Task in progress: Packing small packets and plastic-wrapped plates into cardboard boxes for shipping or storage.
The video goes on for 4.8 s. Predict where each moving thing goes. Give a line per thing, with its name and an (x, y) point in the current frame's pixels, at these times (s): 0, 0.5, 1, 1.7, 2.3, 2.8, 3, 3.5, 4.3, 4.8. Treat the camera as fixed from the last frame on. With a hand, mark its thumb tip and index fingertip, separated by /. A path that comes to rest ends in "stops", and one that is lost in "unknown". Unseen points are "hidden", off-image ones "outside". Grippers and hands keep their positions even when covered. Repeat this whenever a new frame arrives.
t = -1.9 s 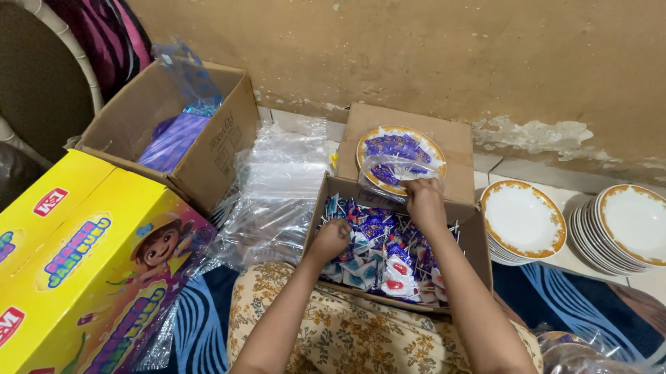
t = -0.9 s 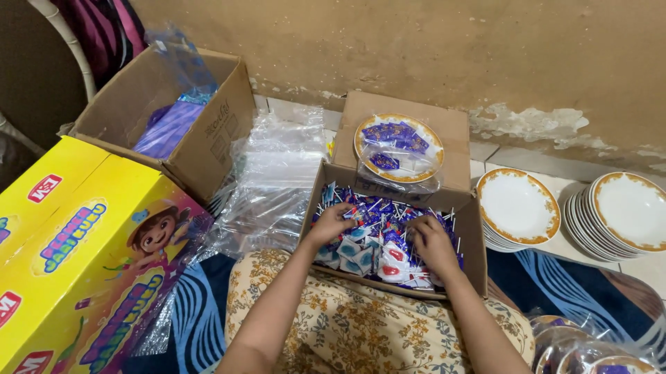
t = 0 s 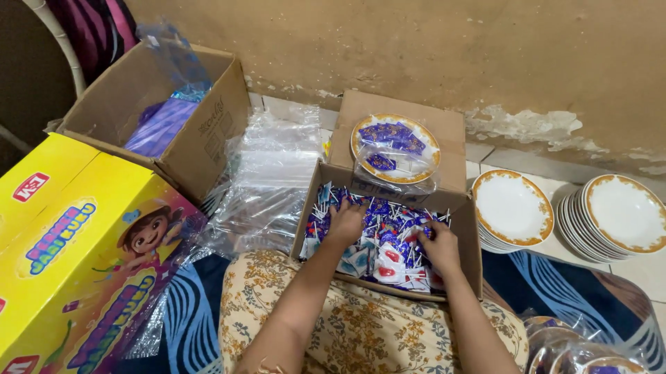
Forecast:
purple-wrapped lollipop: hidden (411, 222) (428, 223) (401, 173) (402, 168) stops
purple-wrapped lollipop: hidden hidden (341, 207) (343, 206) (355, 209) (382, 206) (389, 176) (416, 169) stops
left hand: (361, 222)/(367, 207) (348, 216)/(348, 213) (341, 218)/(339, 209) (341, 218)/(340, 208) (350, 219)/(351, 209) (340, 200)/(347, 203) (343, 205)/(347, 208) (345, 213)/(346, 212) (366, 218)/(374, 206) (373, 218)/(376, 209)
right hand: (419, 235)/(422, 229) (437, 218)/(439, 219) (425, 227)/(441, 209) (398, 185)/(399, 178) (380, 216)/(375, 205) (400, 208)/(400, 207) (409, 197)/(409, 197) (414, 184)/(418, 183) (422, 230)/(421, 218) (417, 230)/(416, 221)

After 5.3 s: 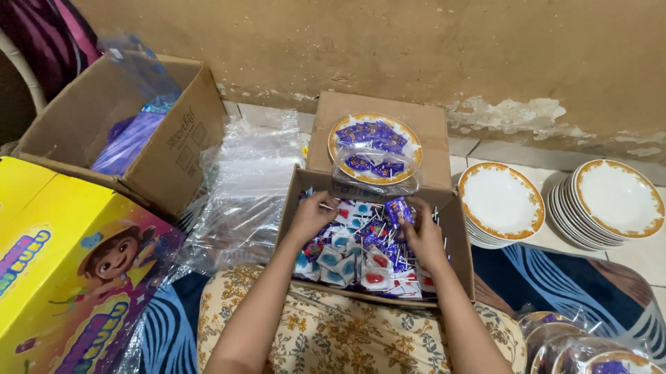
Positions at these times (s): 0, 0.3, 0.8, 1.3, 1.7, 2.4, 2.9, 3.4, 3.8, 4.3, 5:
purple-wrapped lollipop: (399, 212) (390, 195) (384, 167) (385, 171) (386, 174) hidden hidden hidden hidden hidden hidden
purple-wrapped lollipop: (344, 212) (331, 206) (330, 202) (333, 199) (357, 189) (375, 169) hidden hidden hidden hidden hidden
purple-wrapped lollipop: hidden hidden hidden hidden hidden hidden hidden (400, 217) (388, 239) (387, 215) (375, 165)
purple-wrapped lollipop: hidden hidden hidden hidden hidden hidden hidden hidden (349, 210) (335, 202) (331, 195)
left hand: (337, 215)/(332, 210) (323, 213)/(324, 201) (320, 208)/(321, 201) (324, 206)/(322, 202) (344, 204)/(347, 200) (379, 191)/(380, 172) (363, 225)/(369, 218) (367, 237)/(366, 236) (340, 210)/(341, 206) (324, 210)/(321, 205) (323, 203)/(323, 195)
right hand: (403, 222)/(410, 200) (395, 210)/(395, 202) (374, 179)/(377, 168) (366, 180)/(377, 167) (398, 228)/(397, 219) (397, 253)/(395, 240) (405, 243)/(402, 239) (432, 221)/(429, 218) (412, 241)/(409, 240) (412, 219)/(410, 214) (367, 180)/(365, 173)

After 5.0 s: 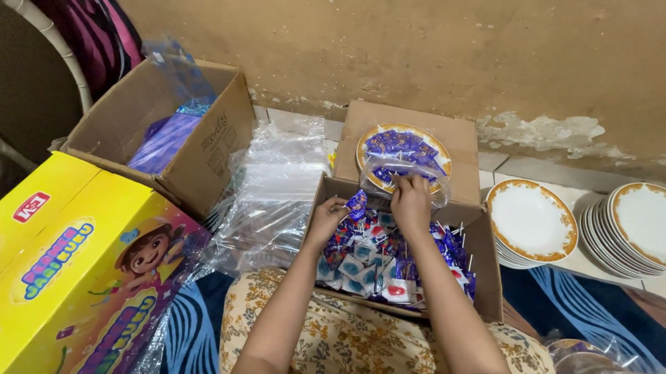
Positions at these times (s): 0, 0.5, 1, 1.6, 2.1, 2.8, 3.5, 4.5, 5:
purple-wrapped lollipop: (357, 204) (356, 206) (372, 207) (394, 173) hidden hidden hidden hidden hidden
purple-wrapped lollipop: hidden hidden (410, 249) (421, 232) (422, 215) (409, 182) (410, 181) hidden hidden
purple-wrapped lollipop: hidden hidden hidden hidden hidden hidden hidden (382, 239) (365, 226)
left hand: (348, 211)/(349, 203) (347, 212)/(349, 206) (363, 216)/(365, 204) (408, 193)/(409, 178) (367, 213)/(371, 204) (354, 224)/(353, 221) (358, 230)/(360, 226) (375, 235)/(372, 227) (354, 223)/(354, 224)
right hand: (397, 191)/(395, 184) (429, 256)/(427, 232) (428, 260)/(424, 252) (443, 242)/(440, 240) (438, 233)/(437, 228) (419, 191)/(414, 204) (426, 244)/(428, 242) (410, 249)/(407, 239) (419, 255)/(418, 250)

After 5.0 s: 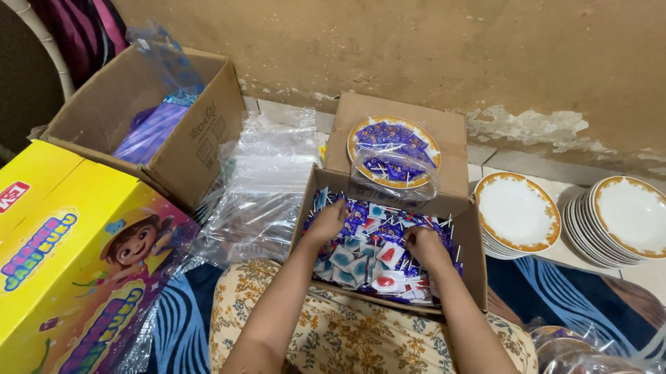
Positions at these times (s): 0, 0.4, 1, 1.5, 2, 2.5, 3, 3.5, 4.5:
purple-wrapped lollipop: (390, 253) (394, 214) (405, 170) (402, 165) hidden hidden hidden hidden hidden
purple-wrapped lollipop: (355, 217) (352, 212) (351, 207) (358, 203) (376, 179) (379, 157) hidden hidden hidden
purple-wrapped lollipop: hidden hidden hidden hidden (343, 206) (347, 203) (354, 209) (393, 167) (394, 169)
left hand: (344, 214)/(344, 215) (340, 207)/(340, 205) (342, 208)/(339, 207) (347, 206)/(346, 204) (338, 199)/(341, 195) (345, 210)/(338, 190) (348, 204)/(344, 194) (341, 196)/(340, 195) (342, 174)/(345, 162)
right hand: (407, 245)/(407, 241) (399, 234)/(397, 227) (400, 180)/(399, 179) (380, 198)/(379, 195) (397, 201)/(396, 200) (379, 169)/(376, 164) (378, 220)/(376, 218) (407, 176)/(408, 174) (446, 183)/(443, 173)

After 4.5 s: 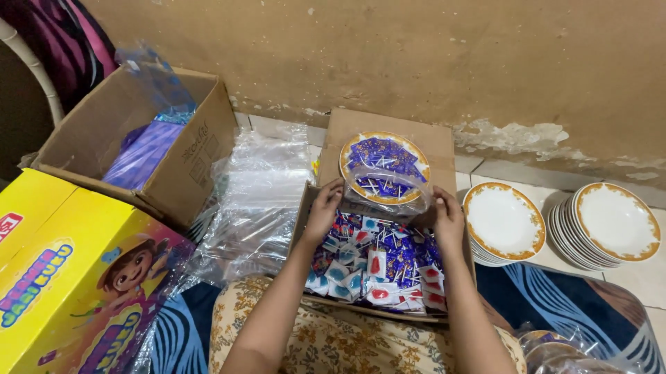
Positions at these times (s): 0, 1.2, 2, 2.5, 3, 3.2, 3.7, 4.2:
clear plastic bag: (386, 191) (388, 197) (388, 204) (391, 209) (390, 220) (390, 221) (389, 222) (390, 226)
left hand: (339, 194)/(341, 182) (343, 207)/(343, 195) (346, 223)/(337, 222) (336, 217)/(340, 212) (337, 250)/(341, 235) (333, 247)/(343, 238) (334, 247)/(325, 252) (338, 269)/(339, 263)
right hand: (440, 201)/(436, 191) (435, 213)/(442, 202) (423, 218)/(428, 213) (441, 223)/(447, 223) (444, 256)/(439, 243) (434, 257)/(435, 248) (427, 266)/(433, 263) (448, 266)/(449, 264)

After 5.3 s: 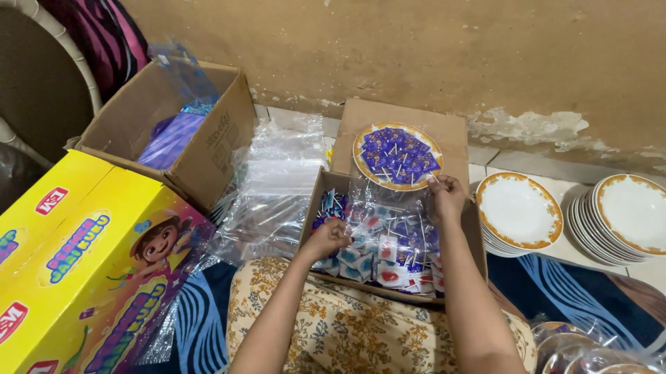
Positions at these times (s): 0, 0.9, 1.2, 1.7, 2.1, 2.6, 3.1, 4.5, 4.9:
left hand: (351, 242)/(348, 231) (352, 239)/(352, 228) (352, 238)/(351, 229) (347, 232)/(348, 226) (347, 234)/(348, 227) (351, 243)/(349, 232) (351, 245)/(354, 228) (372, 181)/(365, 181) (370, 175)/(366, 175)
right hand: (430, 178)/(439, 177) (419, 180)/(433, 182) (416, 182)/(433, 182) (412, 187)/(423, 180) (414, 179)/(442, 175) (431, 255)/(428, 245) (435, 254)/(436, 249) (423, 262)/(421, 255) (431, 254)/(429, 251)

